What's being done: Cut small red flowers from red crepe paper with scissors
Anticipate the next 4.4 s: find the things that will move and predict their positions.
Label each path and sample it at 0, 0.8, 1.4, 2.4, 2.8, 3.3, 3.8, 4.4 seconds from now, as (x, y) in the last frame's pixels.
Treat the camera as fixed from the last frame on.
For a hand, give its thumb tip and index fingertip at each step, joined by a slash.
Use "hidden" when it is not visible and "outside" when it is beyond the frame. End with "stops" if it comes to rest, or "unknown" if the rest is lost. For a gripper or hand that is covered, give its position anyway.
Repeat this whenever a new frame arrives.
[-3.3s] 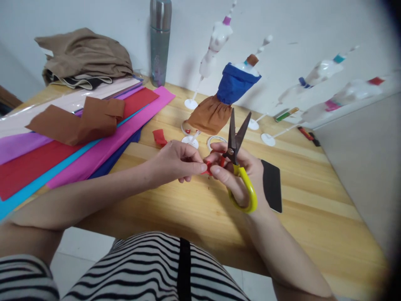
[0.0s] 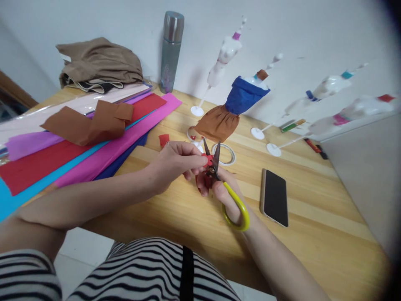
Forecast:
small red crepe paper flower: (209, 161) (207, 160) (204, 163) (203, 162) (202, 159) stops
right hand: (214, 181)/(195, 174) (218, 181)/(196, 176) (215, 185)/(198, 181) stops

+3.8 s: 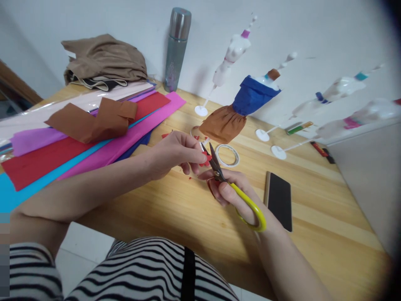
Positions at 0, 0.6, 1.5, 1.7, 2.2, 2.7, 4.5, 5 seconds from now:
scissors with yellow and red handles: (221, 177) (221, 177) (228, 176) (226, 175) (224, 178) (223, 176) (242, 169) (246, 167)
small red crepe paper flower: (206, 159) (206, 159) (208, 158) (210, 156) (207, 158) (208, 157) (215, 174) (218, 175)
left hand: (208, 160)/(202, 166) (208, 160)/(200, 166) (211, 158)/(203, 165) (211, 157)/(204, 164) (207, 158)/(201, 165) (208, 157)/(203, 163) (211, 177)/(208, 183) (222, 174)/(212, 179)
right hand: (217, 184)/(200, 182) (216, 183)/(201, 183) (228, 183)/(208, 180) (224, 181)/(206, 179) (219, 183)/(205, 181) (217, 182)/(203, 180) (213, 174)/(220, 158) (218, 172)/(224, 157)

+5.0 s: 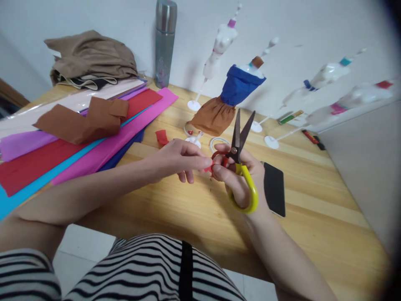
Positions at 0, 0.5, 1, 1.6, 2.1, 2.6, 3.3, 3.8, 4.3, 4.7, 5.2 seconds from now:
scissors with yellow and red handles: (236, 157) (236, 155) (234, 157) (241, 155) (234, 159) (242, 156) (242, 157) (238, 158) (216, 166) (213, 168) (213, 168)
small red crepe paper flower: (209, 166) (208, 163) (209, 168) (212, 164) (210, 167) (213, 160) (214, 162) (210, 160) (207, 150) stops
left hand: (213, 165)/(204, 171) (214, 169)/(207, 175) (209, 174)/(203, 181) (218, 176)/(210, 177) (210, 173)/(203, 178) (216, 170)/(213, 169) (213, 162)/(209, 166) (214, 163)/(207, 168) (206, 152)/(202, 160) (203, 153)/(202, 161) (202, 153)/(202, 161)
right hand: (210, 164)/(215, 149) (211, 163)/(216, 148) (211, 166)/(214, 149) (214, 161)/(218, 145) (210, 166)/(216, 150) (214, 159)/(223, 145) (214, 160)/(223, 146) (213, 162)/(217, 148) (215, 174)/(194, 167) (210, 175)/(192, 169) (209, 175)/(194, 168)

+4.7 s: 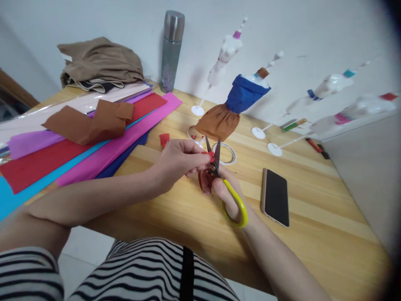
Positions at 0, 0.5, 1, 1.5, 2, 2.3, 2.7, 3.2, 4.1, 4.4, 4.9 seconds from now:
small red crepe paper flower: (210, 156) (209, 157) (209, 158) (210, 158) (209, 155) (208, 155) (208, 155) (208, 155) (205, 157) (203, 159) (203, 160)
left hand: (207, 158)/(206, 166) (206, 158)/(206, 167) (208, 160)/(205, 169) (209, 161)/(206, 167) (209, 158)/(205, 165) (208, 157)/(203, 166) (208, 158)/(201, 166) (206, 159)/(199, 166) (204, 159)/(199, 162) (203, 161)/(194, 166) (200, 163)/(194, 166)
right hand: (214, 181)/(195, 173) (213, 181)/(197, 173) (212, 180)/(199, 177) (214, 179)/(199, 176) (218, 181)/(198, 176) (215, 180)/(197, 176) (213, 178)/(195, 176) (214, 178)/(198, 176) (215, 183)/(201, 181) (213, 185)/(203, 186) (213, 189)/(205, 185)

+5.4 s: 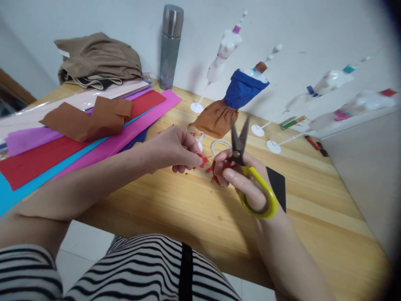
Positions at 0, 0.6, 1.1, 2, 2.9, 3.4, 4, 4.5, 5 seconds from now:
scissors with yellow and red handles: (239, 161) (229, 165) (241, 157) (226, 162) (214, 170) stops
small red crepe paper flower: (203, 161) (205, 172) (212, 168) (206, 145) (202, 147) (201, 149) stops
left hand: (201, 163)/(195, 167) (202, 177)/(199, 180) (211, 176)/(209, 171) (208, 153)/(197, 157) (203, 152)/(196, 156) stops
right hand: (221, 169)/(218, 162) (205, 175)/(209, 161) (216, 167)/(221, 152) (223, 167)/(207, 158) (212, 175)/(195, 171) (210, 175)/(193, 171) stops

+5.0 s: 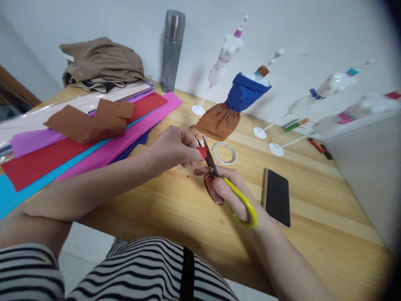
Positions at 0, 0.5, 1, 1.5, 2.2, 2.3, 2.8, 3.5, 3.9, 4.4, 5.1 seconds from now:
scissors with yellow and red handles: (216, 175) (238, 165) (239, 170) (251, 160) (253, 160) (255, 160) (254, 160) (229, 167) (218, 171) stops
small red crepe paper flower: (202, 152) (206, 160) (210, 175) (215, 169) (214, 167) (215, 167) (218, 167) (210, 153) stops
left hand: (204, 157)/(196, 160) (205, 166)/(201, 169) (207, 183)/(201, 185) (214, 167)/(211, 168) (215, 173)/(210, 177) (214, 173)/(209, 177) (223, 181)/(215, 177) (214, 157)/(205, 163) (211, 156)/(203, 162) (210, 156)/(201, 162) (210, 158)/(199, 164)
right hand: (210, 179)/(194, 176) (213, 172)/(216, 164) (207, 176)/(217, 163) (218, 167)/(227, 154) (224, 166)/(229, 153) (227, 166)/(231, 152) (222, 164)/(230, 153) (225, 169)/(210, 161) (217, 174)/(199, 171) (219, 174)/(201, 172) (215, 177)/(198, 170)

